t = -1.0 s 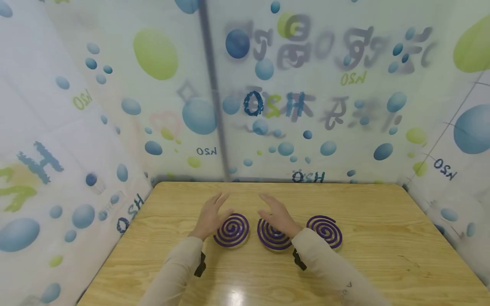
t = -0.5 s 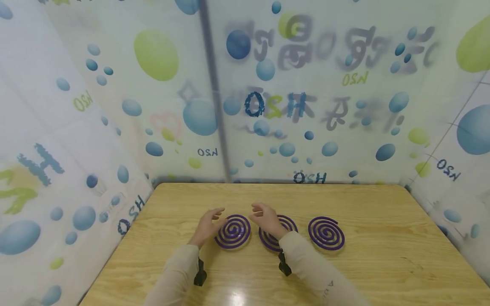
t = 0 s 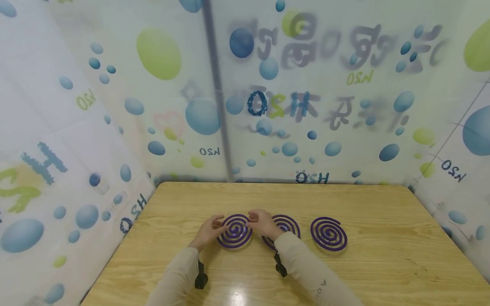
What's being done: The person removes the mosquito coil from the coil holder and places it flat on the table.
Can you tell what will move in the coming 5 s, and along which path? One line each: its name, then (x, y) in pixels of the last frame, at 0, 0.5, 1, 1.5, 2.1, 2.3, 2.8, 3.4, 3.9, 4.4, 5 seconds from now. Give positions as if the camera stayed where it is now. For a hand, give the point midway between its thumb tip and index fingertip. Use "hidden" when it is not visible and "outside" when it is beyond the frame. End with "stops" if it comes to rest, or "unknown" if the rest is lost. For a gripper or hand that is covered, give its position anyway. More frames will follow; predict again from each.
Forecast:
purple spiral mosquito coil: (235, 231) (234, 231) (235, 231) (234, 232) (233, 237) (232, 237) (233, 237) (233, 238) (232, 232) (234, 217) (238, 209)
left hand: (222, 222) (224, 224) (224, 224) (224, 224) (223, 229) (223, 229) (224, 230) (224, 231) (223, 224) (221, 210) (219, 205)
right hand: (243, 219) (241, 223) (241, 224) (240, 225) (238, 229) (238, 229) (238, 228) (238, 228) (237, 222) (241, 208) (247, 204)

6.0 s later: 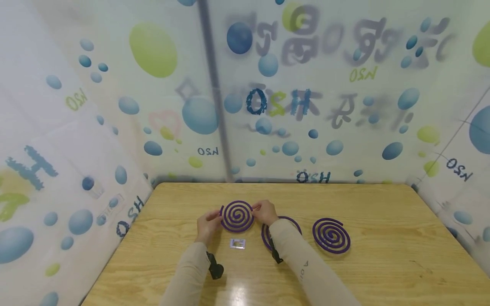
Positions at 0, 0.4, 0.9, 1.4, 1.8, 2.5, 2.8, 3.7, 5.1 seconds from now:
left hand: (217, 216) (218, 218) (218, 219) (218, 220) (218, 220) (219, 212) (227, 213) (261, 226) (262, 229)

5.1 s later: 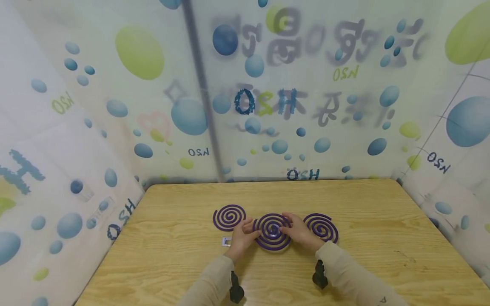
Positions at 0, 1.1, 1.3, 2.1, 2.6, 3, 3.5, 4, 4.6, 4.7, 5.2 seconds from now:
purple spiral mosquito coil: (273, 231) (270, 232) (268, 232) (267, 232) (267, 232) (267, 232) (267, 232) (267, 227) (267, 214) (267, 212) (268, 203)
left hand: (252, 227) (253, 226) (252, 225) (250, 225) (251, 226) (251, 226) (251, 226) (250, 219) (248, 209) (247, 207) (246, 202)
right hand: (277, 221) (277, 222) (276, 224) (276, 226) (276, 225) (276, 226) (276, 225) (277, 220) (279, 209) (280, 207) (280, 198)

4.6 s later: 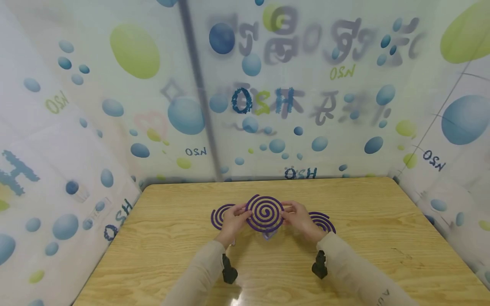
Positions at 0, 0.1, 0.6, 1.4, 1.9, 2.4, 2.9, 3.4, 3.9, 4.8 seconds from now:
purple spiral mosquito coil: (265, 213) (265, 211) (266, 202) (265, 207) (265, 210) stops
left hand: (246, 208) (245, 206) (244, 201) (245, 209) (246, 212) (246, 214) (247, 213) (246, 214) (247, 213) (259, 209)
right hand: (277, 208) (278, 206) (277, 197) (276, 203) (276, 207) (276, 207) (279, 206) (278, 206) (278, 204) (287, 198)

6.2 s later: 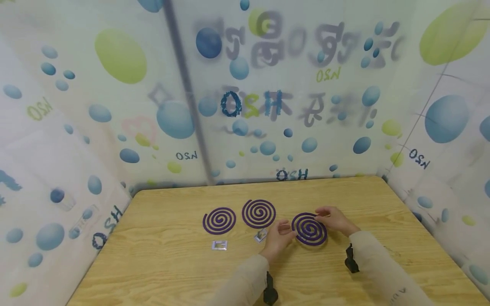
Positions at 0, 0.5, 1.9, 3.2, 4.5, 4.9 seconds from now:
purple spiral mosquito coil: (309, 229) (310, 229) (308, 230) (303, 219) (297, 205) (298, 208)
left hand: (289, 228) (292, 227) (291, 229) (285, 217) (278, 210) (280, 211)
right hand: (312, 216) (309, 216) (311, 217) (309, 207) (306, 198) (308, 204)

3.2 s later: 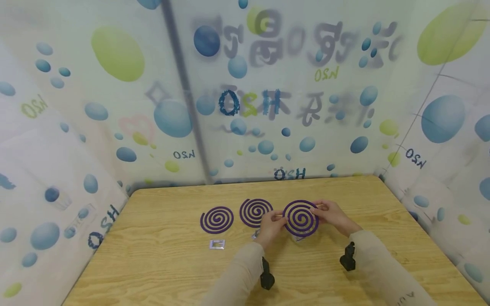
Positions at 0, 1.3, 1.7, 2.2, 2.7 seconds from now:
purple spiral mosquito coil: (301, 218) (294, 204) (296, 207) stops

